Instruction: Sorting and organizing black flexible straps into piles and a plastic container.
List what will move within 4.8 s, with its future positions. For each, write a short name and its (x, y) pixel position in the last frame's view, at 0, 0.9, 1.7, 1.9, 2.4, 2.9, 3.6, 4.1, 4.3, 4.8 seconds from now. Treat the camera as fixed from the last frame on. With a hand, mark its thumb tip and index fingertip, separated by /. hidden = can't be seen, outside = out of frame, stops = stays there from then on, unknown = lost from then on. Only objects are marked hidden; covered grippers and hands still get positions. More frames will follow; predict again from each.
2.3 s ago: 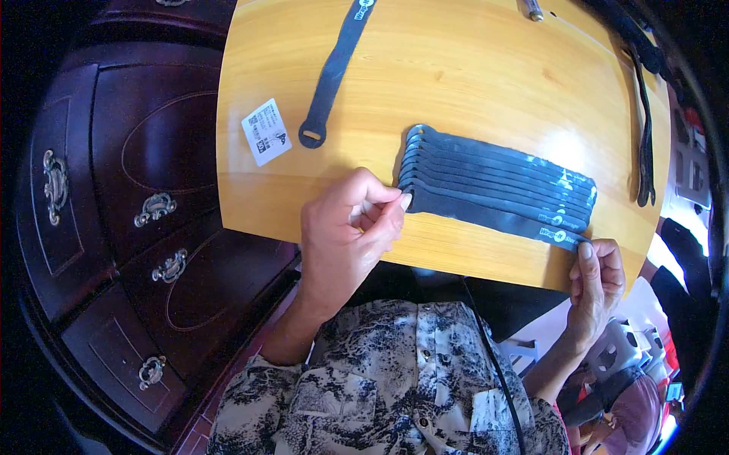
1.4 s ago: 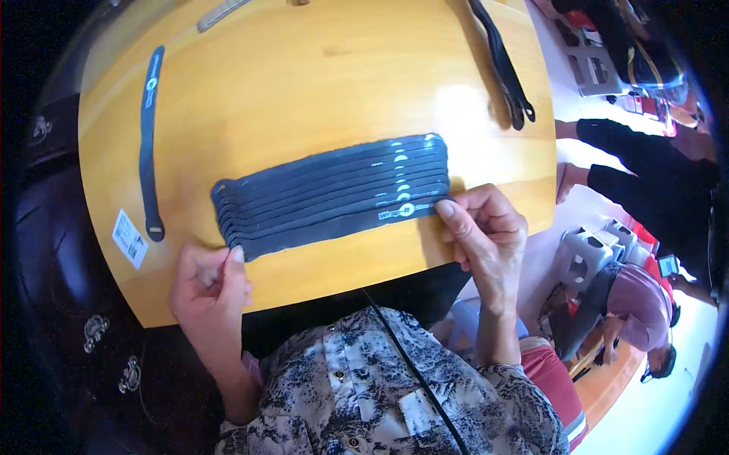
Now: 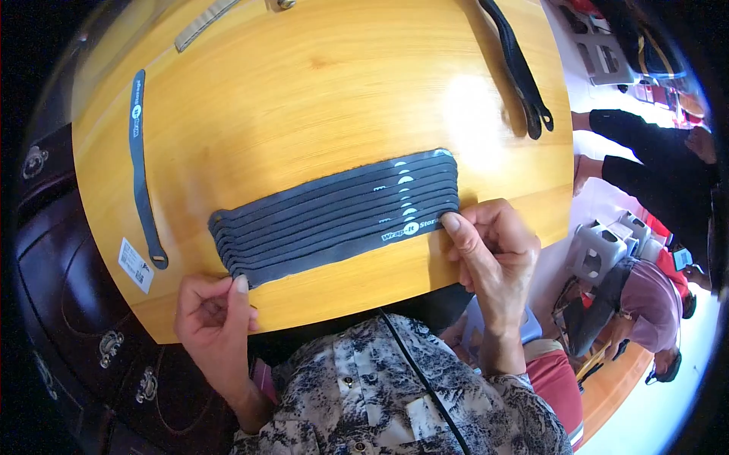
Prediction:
left hand: (239, 283)/(227, 289) (241, 287)/(237, 287) (327, 325)/(292, 246) (314, 333)/(277, 257) (297, 337)/(252, 264) (300, 254)/(278, 183) (211, 264)/(184, 220) (215, 246)/(223, 216) (217, 246)/(223, 214) (218, 251)/(226, 222)
right hand: (451, 220)/(459, 233) (469, 241)/(471, 245) (441, 205)/(427, 229) (433, 203)/(425, 235) (452, 183)/(435, 223) (337, 242)/(314, 164) (409, 205)/(412, 124) (421, 206)/(429, 123) unknown

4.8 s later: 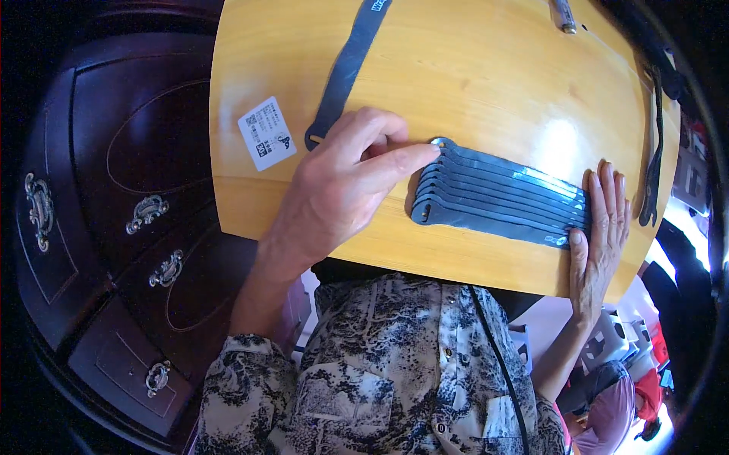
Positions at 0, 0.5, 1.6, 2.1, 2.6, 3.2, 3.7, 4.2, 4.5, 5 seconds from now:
black strap with white logo: (350, 61) (350, 61) (350, 61) (350, 61) (350, 61) (350, 61) (350, 61) (350, 61) (365, 54) (449, 192)
left hand: (392, 169)/(433, 150) (389, 176)/(430, 158) (390, 187)/(428, 170) (393, 193)/(431, 179) (398, 198)/(432, 181) (400, 204)/(431, 189) (392, 206)/(427, 195) (377, 204)/(407, 183) (343, 132)/(325, 107) (355, 188)/(362, 191)

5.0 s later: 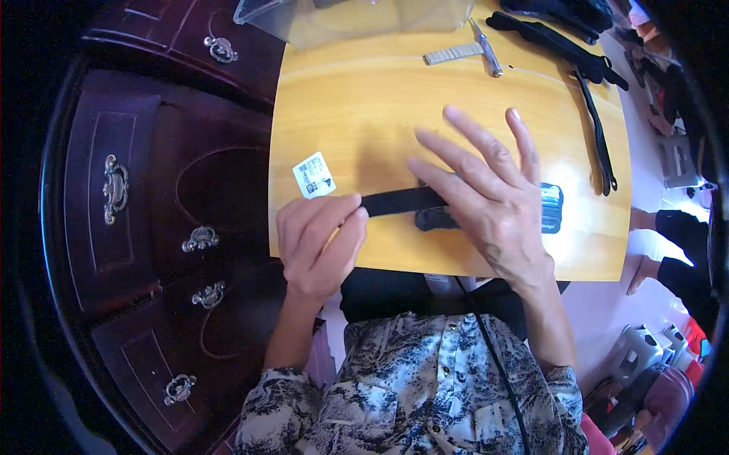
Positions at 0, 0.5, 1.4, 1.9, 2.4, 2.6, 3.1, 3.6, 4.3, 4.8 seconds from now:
black strap with white logo: (416, 198) (478, 262) (480, 245) (480, 243) (476, 242) (478, 242) (477, 242) (484, 241) stops
left hand: (359, 210)/(361, 204) (407, 249)/(415, 240) (400, 249)/(403, 236) (401, 245)/(397, 236) (401, 242)/(393, 240) (403, 241)/(395, 240) (393, 243)/(387, 242) stops
right hand: (459, 195)/(435, 151) (517, 287)/(524, 269) (563, 261)/(560, 258) (562, 258)/(568, 262) (560, 256)/(566, 262) (562, 255)/(568, 263) (550, 258)/(557, 263) (548, 256)/(555, 261) (546, 253)/(553, 261) (548, 248)/(556, 259)

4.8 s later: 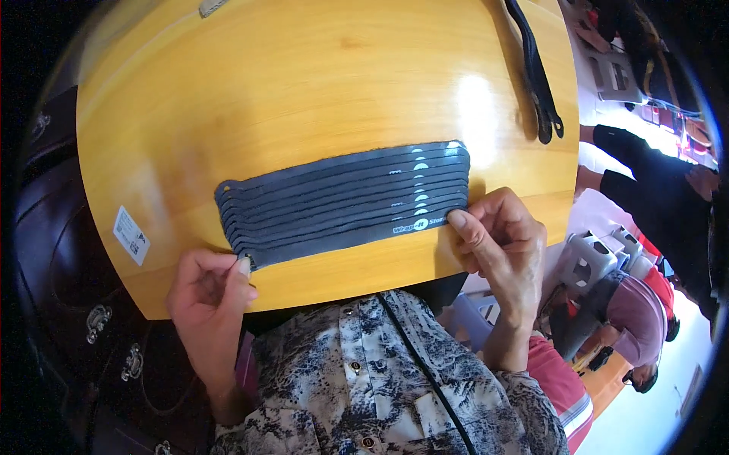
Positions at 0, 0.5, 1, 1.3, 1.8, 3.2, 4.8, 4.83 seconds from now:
sheet of overlapped black straps: (346, 200) (346, 200) (346, 200) (346, 200) (346, 200) (346, 200) (332, 220) (332, 223)
left hand: (243, 266)/(232, 268) (251, 260)/(242, 259) (332, 262)/(310, 193) (334, 259)/(316, 189) (328, 260)/(329, 192) (401, 220)/(402, 142) (394, 231)/(357, 128) (393, 237)/(341, 121)
right hand: (454, 216)/(469, 226) (482, 212)/(493, 221) (370, 203)/(371, 237) (445, 159)/(444, 202) (459, 22)/outside (439, 212)/(451, 126) (400, 276)/(398, 256) (394, 288)/(388, 271)

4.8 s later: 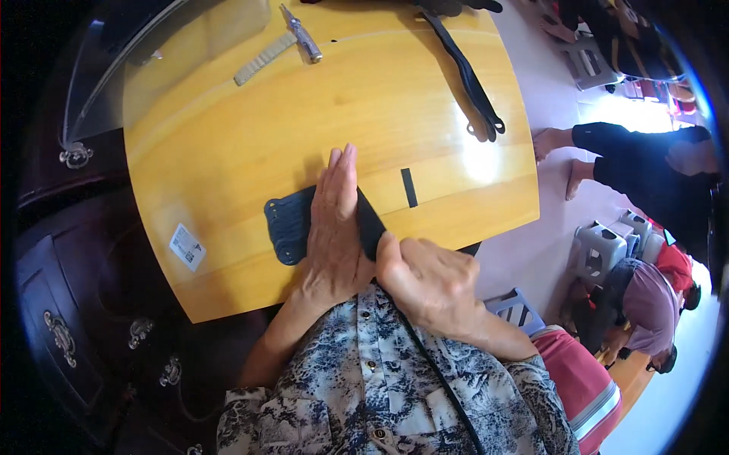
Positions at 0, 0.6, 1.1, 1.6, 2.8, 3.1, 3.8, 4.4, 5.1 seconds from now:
sheet of overlapped black straps: (350, 221) (284, 267) (212, 258) (161, 327) (313, 225) (320, 240) (325, 262) (327, 257) (328, 240)
left hand: (393, 229)/(348, 153) (320, 225)/(278, 188) (196, 259)/(184, 200) (181, 324)/(148, 219) (175, 238)/(221, 222) (187, 256)/(222, 240) (190, 265)/(223, 254) (192, 264)/(228, 254) (166, 265)/(241, 228)
right hand: (397, 263)/(389, 245) (288, 344)/(287, 334) (399, 159)/(399, 190) (290, 276)/(291, 239) (397, 209)/(383, 197) (424, 202)/(395, 198) (444, 196)/(419, 187) (437, 189)/(406, 203) (446, 235)/(421, 217)

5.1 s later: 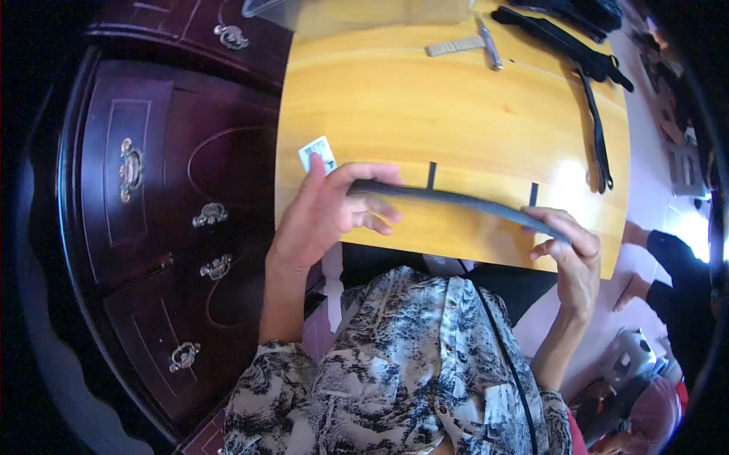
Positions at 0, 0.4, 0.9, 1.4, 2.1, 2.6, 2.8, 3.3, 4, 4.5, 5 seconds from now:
sheet of overlapped black straps: (465, 201) (456, 214) (447, 186) outside outside outside outside outside outside stops
loose pile of black straps: (565, 44) (565, 44) (565, 44) (565, 44) (565, 44) (565, 44) (565, 44) (565, 44) (565, 44) (565, 44) (567, 60)
thin bunch of black straps: (597, 127) (597, 127) (597, 127) (597, 127) (597, 127) (597, 127) (597, 127) (597, 127) (597, 127) (597, 127) (600, 150)
left hand: (310, 150)/(390, 160) (371, 206)/(374, 143) (346, 172)/(354, 119) (242, 42)/outside outside outside outside outside outside (495, 9)/outside (564, 69)/(582, 52)
right hand: (556, 236)/(539, 217) (534, 274)/(536, 248) (539, 242)/(539, 232) (584, 49)/(570, 3) outside outside outside outside (499, 37)/(500, 17) (579, 99)/(594, 101) (585, 111)/(594, 121)

